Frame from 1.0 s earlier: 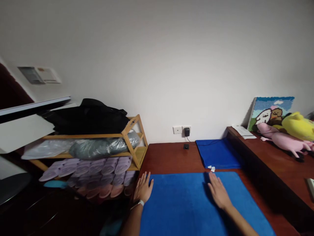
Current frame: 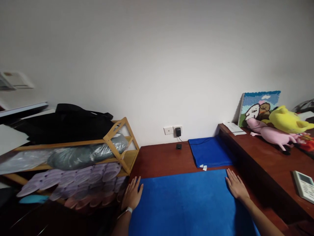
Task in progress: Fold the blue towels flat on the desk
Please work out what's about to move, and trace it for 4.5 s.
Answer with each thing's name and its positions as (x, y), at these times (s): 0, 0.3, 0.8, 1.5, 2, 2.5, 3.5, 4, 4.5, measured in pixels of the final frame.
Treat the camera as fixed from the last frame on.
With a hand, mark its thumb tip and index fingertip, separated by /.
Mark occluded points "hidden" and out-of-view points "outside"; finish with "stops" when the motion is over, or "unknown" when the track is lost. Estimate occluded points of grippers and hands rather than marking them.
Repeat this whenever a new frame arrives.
right hand: (226, 179)/(226, 171) (227, 179)/(226, 171) (186, 183)/(186, 174) (227, 177)/(227, 170) (226, 177)/(227, 170) (191, 190)/(190, 179) (226, 179)/(226, 171) stops

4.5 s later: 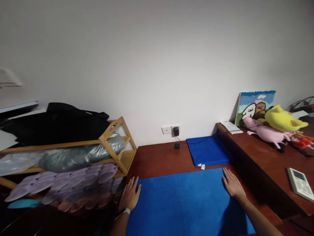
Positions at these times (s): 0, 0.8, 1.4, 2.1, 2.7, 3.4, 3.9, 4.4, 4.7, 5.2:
left hand: (139, 185)/(137, 177) (139, 185)/(137, 177) (139, 185)/(137, 177) (136, 185)/(135, 177) (139, 194)/(138, 183) stops
right hand: (223, 177)/(223, 169) (223, 177)/(223, 169) (223, 177)/(223, 169) (223, 178)/(223, 170) (220, 178)/(221, 170) (191, 184)/(191, 174) (221, 176)/(222, 168) (221, 176)/(222, 168) (209, 178)/(210, 170) (182, 184)/(182, 173)

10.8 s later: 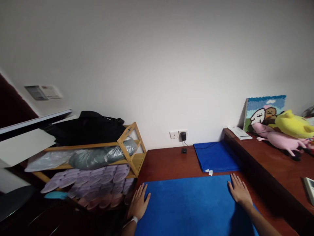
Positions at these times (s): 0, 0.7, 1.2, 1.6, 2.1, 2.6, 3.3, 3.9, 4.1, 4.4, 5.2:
right hand: (229, 183)/(232, 175) (229, 183)/(232, 175) (224, 182)/(227, 175) (185, 192)/(184, 182) (230, 183)/(232, 175) (231, 184)/(232, 175) (185, 192)/(185, 182) (231, 184)/(233, 176) (230, 184)/(233, 176) (231, 184)/(233, 176) (192, 189)/(192, 178)

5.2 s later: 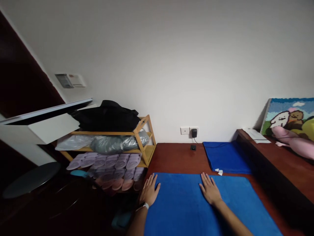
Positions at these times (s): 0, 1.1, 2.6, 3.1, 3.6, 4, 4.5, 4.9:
right hand: (200, 184)/(201, 174) (211, 185)/(213, 175) (197, 187)/(198, 176) (232, 187)/(235, 179) (238, 186)/(244, 179) (200, 198)/(201, 184) (247, 196)/(248, 187) (215, 207)/(216, 190)

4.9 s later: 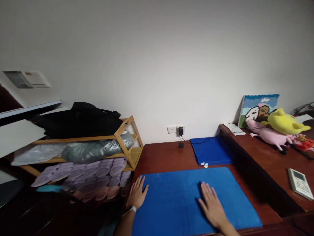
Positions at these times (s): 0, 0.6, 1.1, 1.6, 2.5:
left hand: (146, 185)/(144, 177) (146, 185)/(144, 177) (145, 185)/(143, 177) (145, 186)/(143, 177) (248, 217)/(250, 210)
right hand: (201, 200)/(202, 184) (235, 193)/(235, 184) (227, 173)/(225, 167) stops

